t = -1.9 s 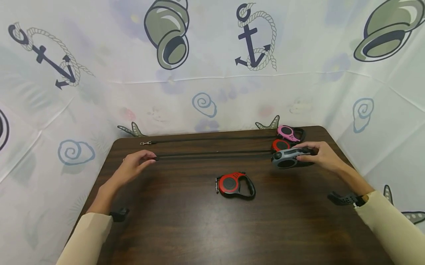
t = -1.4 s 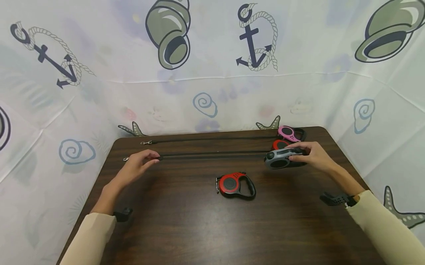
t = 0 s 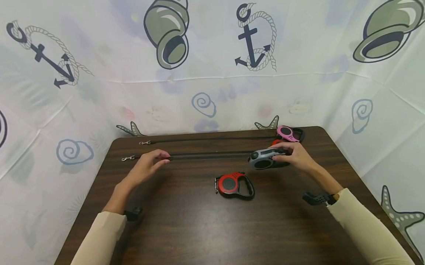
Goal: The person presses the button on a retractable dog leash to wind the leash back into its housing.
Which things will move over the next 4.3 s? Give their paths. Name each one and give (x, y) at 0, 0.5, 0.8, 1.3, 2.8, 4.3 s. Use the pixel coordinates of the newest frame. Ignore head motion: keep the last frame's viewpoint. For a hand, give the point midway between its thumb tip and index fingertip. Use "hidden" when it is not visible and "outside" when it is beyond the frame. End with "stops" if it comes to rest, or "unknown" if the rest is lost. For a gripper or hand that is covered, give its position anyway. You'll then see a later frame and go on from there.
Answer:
grey retractable dog leash: (267, 158) (261, 159) (257, 159) (252, 158) (236, 159) (228, 159)
left hand: (163, 159) (168, 159) (172, 159) (176, 159) (191, 160) (204, 160)
right hand: (266, 153) (260, 153) (256, 153) (249, 152) (234, 153) (225, 153)

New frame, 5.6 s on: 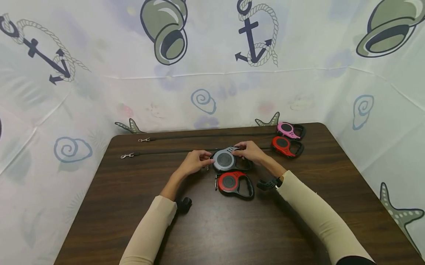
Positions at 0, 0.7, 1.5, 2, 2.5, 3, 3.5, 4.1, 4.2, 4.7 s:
left hand: (208, 157) (209, 159) (189, 157) (163, 155) (141, 155) (134, 154) (132, 154) stops
right hand: (227, 150) (229, 151) (244, 148) (264, 147) (283, 149) (286, 151) (281, 151) stops

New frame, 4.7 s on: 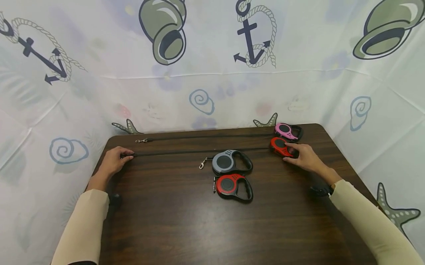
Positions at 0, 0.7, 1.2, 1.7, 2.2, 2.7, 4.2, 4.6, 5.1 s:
red retractable dog leash: (284, 148) (285, 146) (288, 143) (291, 139) (295, 142) (300, 145) (307, 146) (303, 146) (300, 146)
right hand: (279, 152) (279, 150) (284, 142) (287, 135) (294, 134) (297, 133) (304, 135) (299, 135) (294, 139)

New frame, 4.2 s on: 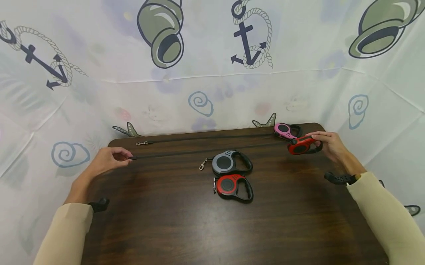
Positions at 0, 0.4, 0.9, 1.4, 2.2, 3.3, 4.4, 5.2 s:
red retractable dog leash: (304, 146) (301, 146) (297, 146) (293, 146) (284, 147) (273, 150) (267, 152) (260, 155)
left hand: (126, 160) (128, 159) (130, 159) (131, 160) (137, 159) (146, 160) (155, 160) (160, 161)
right hand: (302, 135) (298, 135) (292, 138) (288, 138) (281, 139) (270, 143) (264, 146) (257, 148)

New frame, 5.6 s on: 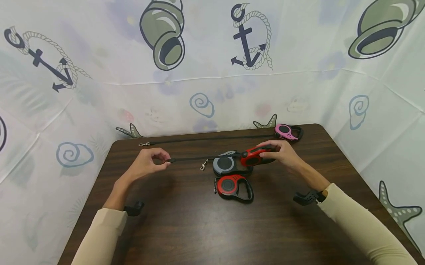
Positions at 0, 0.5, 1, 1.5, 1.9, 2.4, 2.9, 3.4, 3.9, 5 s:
red retractable dog leash: (257, 157) (254, 158) (251, 159) (247, 159) (243, 160) (238, 160) (234, 160) (231, 159) (226, 155) (207, 163)
left hand: (164, 163) (166, 164) (169, 165) (172, 165) (175, 165) (180, 165) (186, 164) (192, 162) (195, 157) (186, 165)
right hand: (253, 150) (251, 152) (248, 153) (244, 154) (239, 155) (235, 155) (231, 155) (228, 154) (221, 150) (206, 156)

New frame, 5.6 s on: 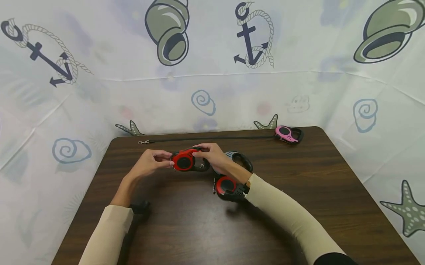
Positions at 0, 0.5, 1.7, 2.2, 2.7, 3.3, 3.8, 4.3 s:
red retractable dog leash: (189, 160) (181, 161) (182, 168) stops
left hand: (168, 160) (161, 161) (163, 164) (162, 166) (154, 156) (147, 148) stops
right hand: (187, 151) (179, 152) (182, 159) (185, 159) (204, 147) (240, 137) (264, 135) (279, 133)

